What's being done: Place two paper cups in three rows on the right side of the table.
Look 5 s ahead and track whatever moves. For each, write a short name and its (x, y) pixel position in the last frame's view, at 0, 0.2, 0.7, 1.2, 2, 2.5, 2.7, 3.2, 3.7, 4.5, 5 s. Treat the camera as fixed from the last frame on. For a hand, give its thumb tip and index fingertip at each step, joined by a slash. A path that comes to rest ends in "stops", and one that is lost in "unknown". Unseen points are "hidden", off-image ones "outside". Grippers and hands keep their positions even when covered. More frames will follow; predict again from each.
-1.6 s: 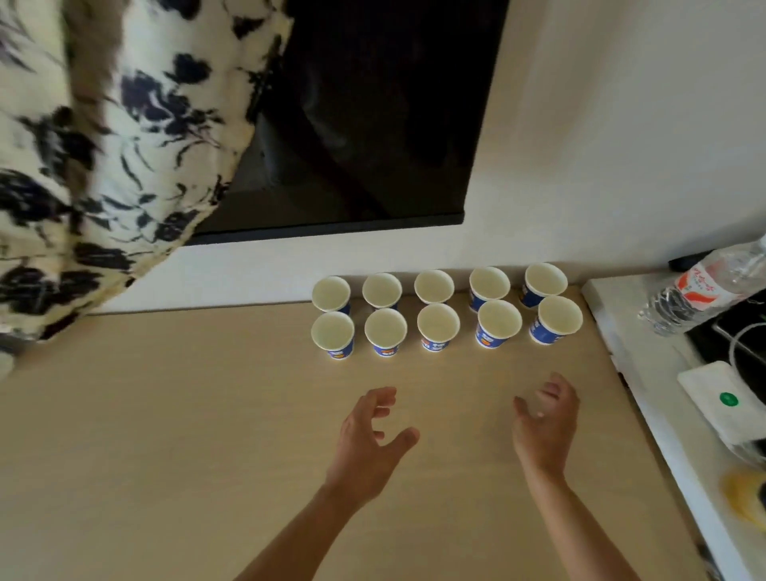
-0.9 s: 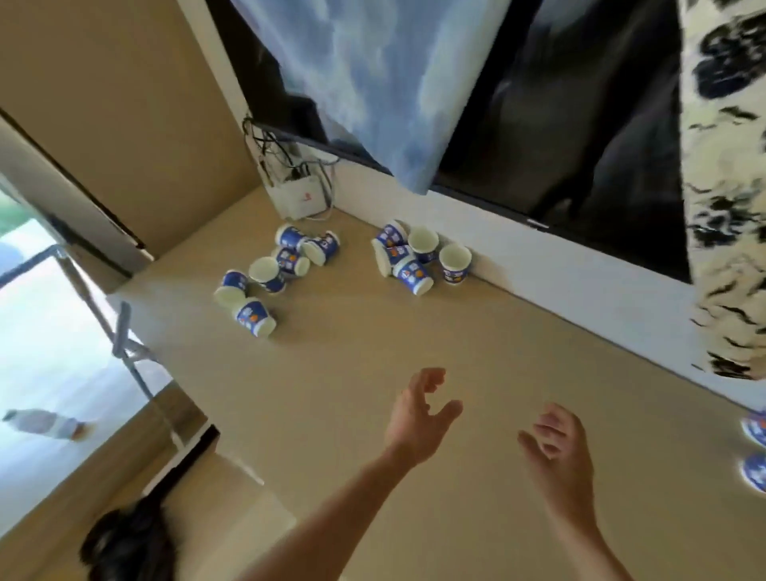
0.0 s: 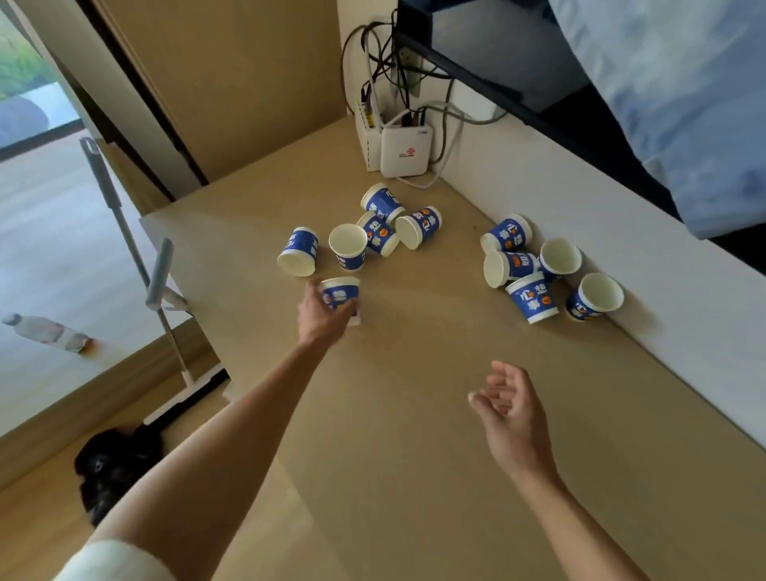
blue and white paper cup: (341, 298) (417, 327) (471, 346) (557, 397) outside outside outside outside outside outside outside
blue and white paper cup: (348, 246) (348, 246) (348, 246) (373, 250) outside outside outside outside outside outside outside
left hand: (358, 301)/(329, 281) (424, 348)/(403, 290) (385, 264)/(344, 223) (393, 264)/(373, 231) outside outside outside outside outside outside outside
right hand: (469, 394)/(489, 366) (435, 357)/(455, 334) (463, 358)/(469, 343) (533, 407)/(538, 385) outside outside outside outside outside outside outside

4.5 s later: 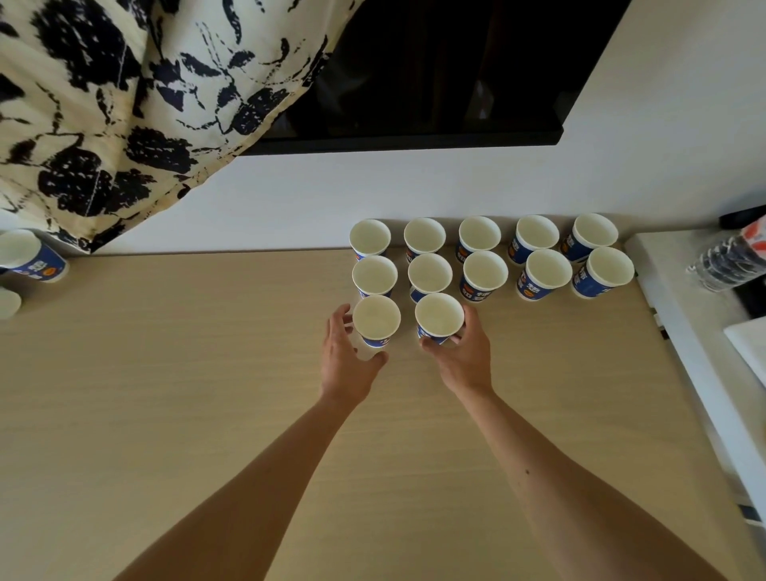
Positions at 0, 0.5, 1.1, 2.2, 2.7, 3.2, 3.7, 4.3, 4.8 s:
blue and white paper cup: outside outside outside outside outside outside (272, 420) (452, 404) (431, 387)
blue and white paper cup: (7, 302) (7, 302) (7, 302) outside (1, 357) (27, 391) (347, 407) (526, 352) (493, 317)
left hand: (387, 355)/(349, 307) (329, 390)/(282, 339) outside outside outside outside (304, 466)/(283, 404) (475, 441)/(454, 392) (456, 421)/(430, 374)
right hand: (420, 340)/(443, 309) (427, 407)/(461, 372) (105, 407)/(110, 356) outside outside outside (325, 440)/(343, 380) (505, 369)/(534, 338) (475, 334)/(499, 304)

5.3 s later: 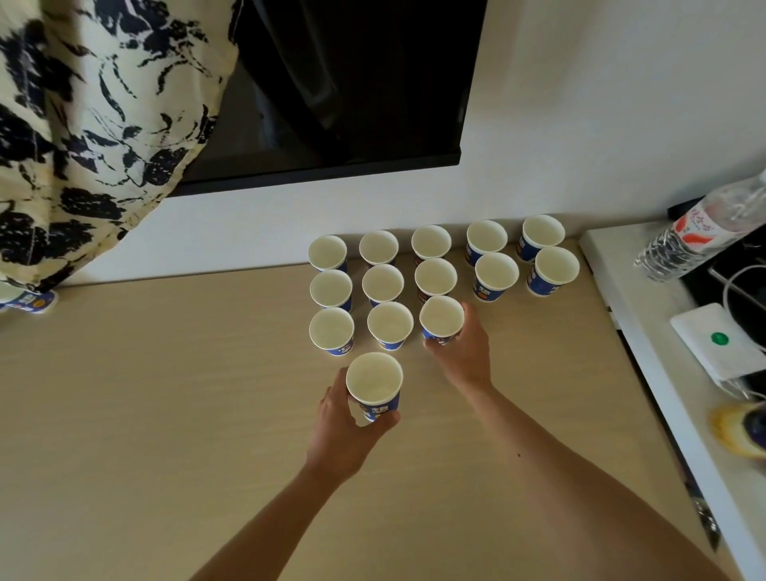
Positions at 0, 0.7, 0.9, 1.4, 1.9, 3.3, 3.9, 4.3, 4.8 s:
blue and white paper cup: (375, 385) (444, 381) (477, 382) (516, 325) (506, 317) hidden hidden hidden hidden
blue and white paper cup: outside outside outside outside outside outside outside outside (27, 410)
blue and white paper cup: (26, 298) (26, 298) (26, 298) (26, 298) (26, 298) (26, 298) (15, 289) (11, 299) (132, 390)
left hand: (396, 415)/(370, 371) (458, 414)/(437, 368) (484, 413)/(469, 366) (447, 420)/(432, 384) (426, 426)/(414, 392) outside outside outside (37, 420)/(8, 377)
right hand: (424, 337)/(446, 309) (458, 410)/(453, 371) (464, 413)/(473, 365) (492, 341)/(517, 318) (483, 336)/(508, 311) (10, 380)/(13, 336) outside/(20, 269) outside/(16, 284) (117, 415)/(138, 370)

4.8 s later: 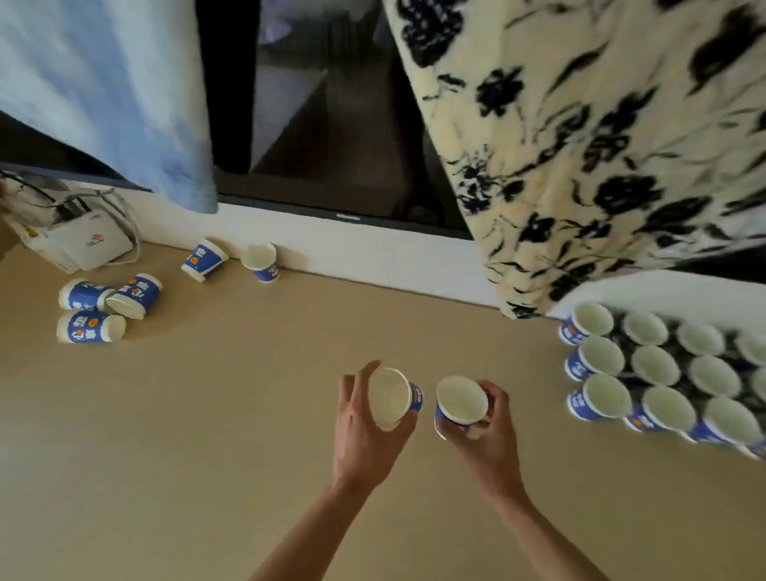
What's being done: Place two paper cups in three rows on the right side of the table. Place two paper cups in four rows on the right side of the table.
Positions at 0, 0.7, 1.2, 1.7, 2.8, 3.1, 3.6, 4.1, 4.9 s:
blue and white paper cup: (394, 398) outside outside (756, 528) (676, 478) (646, 471) (624, 452) (616, 445) (616, 445)
blue and white paper cup: (460, 405) outside outside outside outside stops
left hand: (418, 413)/(385, 364) outside/(753, 505) outside/(764, 507) (734, 556)/(722, 493) (678, 505)/(664, 446) (665, 510)/(617, 432) (621, 515)/(580, 452) (592, 520)/(552, 460) (251, 430)/(224, 400)
right hand: (438, 422)/(471, 389) outside outside outside (652, 529)/(653, 467) (628, 493)/(641, 456) (610, 470)/(629, 440) (607, 478)/(634, 442) (337, 465)/(368, 425)

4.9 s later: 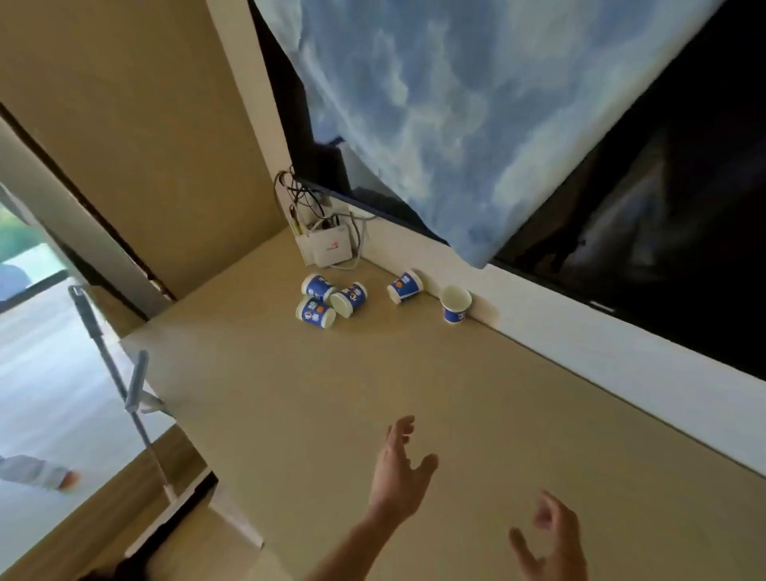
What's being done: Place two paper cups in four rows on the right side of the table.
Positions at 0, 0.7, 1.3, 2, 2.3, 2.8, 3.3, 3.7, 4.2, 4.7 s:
blue and white paper cup: (316, 313) (303, 299) (308, 324) (342, 371) (474, 450) outside outside outside outside outside
blue and white paper cup: (348, 300) (348, 300) (344, 302) (416, 372) (551, 484) outside outside outside outside outside
left hand: (433, 456)/(415, 418) (323, 299)/(294, 303) (328, 336)/(301, 316) (366, 404)/(348, 368) (488, 488)/(470, 431) outside outside outside outside outside
right hand: (502, 532)/(531, 506) (390, 408)/(393, 370) (359, 311)/(335, 279) (401, 389)/(412, 353) (527, 496)/(558, 462) outside outside outside outside outside

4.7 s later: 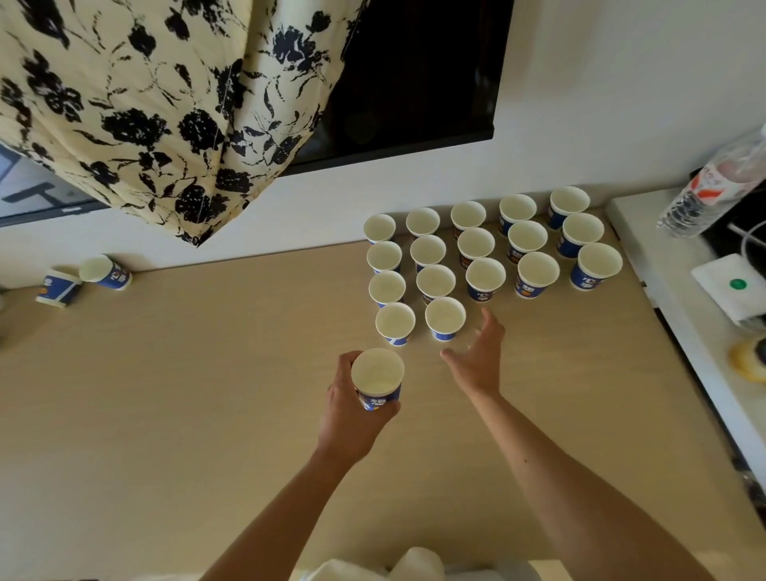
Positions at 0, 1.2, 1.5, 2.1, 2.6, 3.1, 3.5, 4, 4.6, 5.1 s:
blue and white paper cup: (378, 379) (495, 321) (497, 320) (498, 315) (501, 320) (501, 320) hidden hidden hidden hidden
blue and white paper cup: outside outside outside outside outside outside outside outside outside (53, 355)
blue and white paper cup: (104, 272) (104, 272) (104, 272) (104, 272) (104, 272) (104, 272) (104, 272) (104, 272) (102, 271) (119, 312)
left hand: (396, 405)/(372, 362) (420, 392)/(401, 358) (403, 395)/(386, 364) (393, 399)/(379, 369) (361, 395)/(345, 370) (195, 391)/(183, 377) (34, 389)/(23, 386) outside outside (36, 352)/(24, 345)
right hand: (444, 352)/(481, 312) (479, 341)/(501, 316) (480, 339)/(503, 314) (479, 333)/(504, 308) (470, 399)/(494, 370) (253, 378)/(254, 349) (128, 371)/(119, 344) (91, 315)/(88, 284) (84, 284)/(103, 259) (101, 329)/(116, 297)

